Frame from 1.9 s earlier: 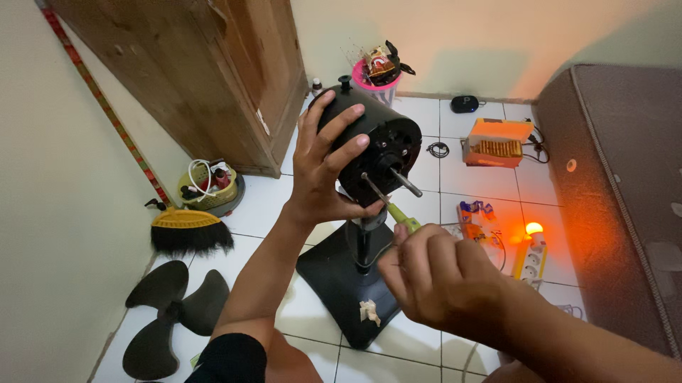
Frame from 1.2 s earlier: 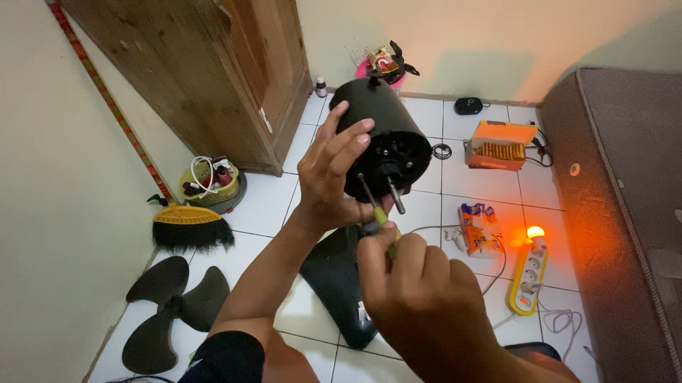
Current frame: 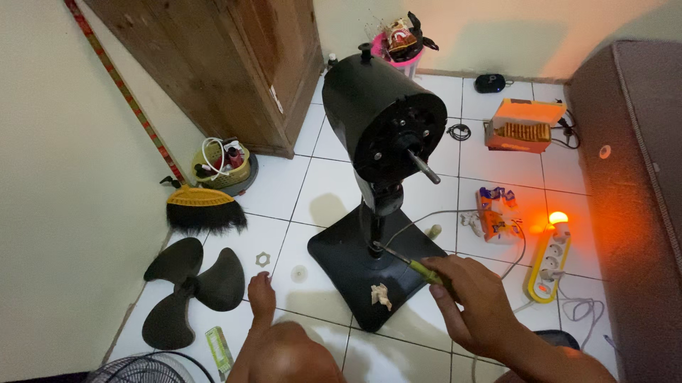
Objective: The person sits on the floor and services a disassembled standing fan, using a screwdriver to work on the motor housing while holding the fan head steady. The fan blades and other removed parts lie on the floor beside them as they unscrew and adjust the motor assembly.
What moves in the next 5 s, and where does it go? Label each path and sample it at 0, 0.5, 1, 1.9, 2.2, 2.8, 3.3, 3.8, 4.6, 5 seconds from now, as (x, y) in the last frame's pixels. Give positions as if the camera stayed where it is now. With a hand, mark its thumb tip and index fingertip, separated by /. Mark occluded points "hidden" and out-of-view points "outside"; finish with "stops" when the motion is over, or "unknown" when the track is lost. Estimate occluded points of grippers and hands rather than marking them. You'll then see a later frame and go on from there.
green-handled screwdriver: (418, 268) (442, 271) (442, 265) (433, 238) (449, 165) (435, 173) (422, 163) (419, 154) (423, 153) (433, 167)
small metal screw: hidden hidden (394, 236) (412, 187) (417, 173) hidden hidden hidden hidden hidden
left hand: (268, 257)/(268, 251) (368, 242)/(365, 217) (382, 219)/(368, 210) (380, 223)/(354, 209) (357, 198)/(295, 102) (385, 179)/(324, 88) (386, 181)/(323, 92) (388, 179)/(325, 91) (391, 182)/(330, 95) (396, 182)/(334, 99)
right hand: (432, 285)/(427, 260) (445, 287)/(450, 260) (455, 285)/(459, 260) (406, 234)/(413, 229) (423, 177)/(421, 178) (408, 177)/(410, 172) (393, 170)/(399, 162) (395, 164)/(400, 157) (400, 169)/(406, 162) (406, 169)/(411, 164)

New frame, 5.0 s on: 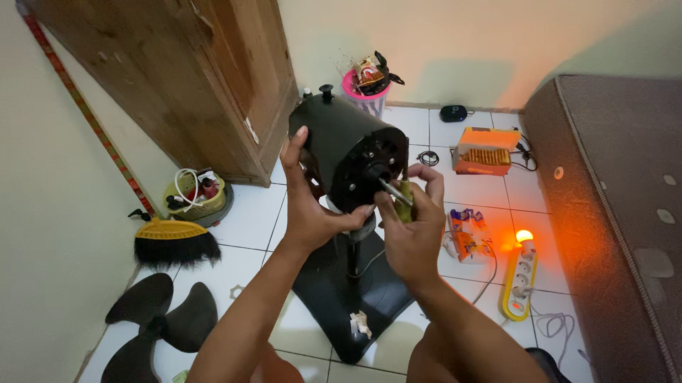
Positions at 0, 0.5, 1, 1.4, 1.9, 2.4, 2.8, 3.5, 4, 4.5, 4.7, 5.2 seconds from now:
green-handled screwdriver: (404, 191) (411, 190) (450, 234) (428, 232) (416, 226) (420, 224) (417, 225) (420, 225) (418, 221) (420, 228) stops
right hand: (378, 194)/(383, 189) (385, 194)/(385, 196) (455, 255)/(457, 225) (441, 262)/(444, 227) (432, 252)/(433, 221) (431, 252)/(453, 237) (428, 256)/(446, 235) (423, 250)/(447, 225) (429, 246)/(448, 233) (425, 259)/(445, 235) (433, 247)/(451, 230) (435, 252)/(454, 230)

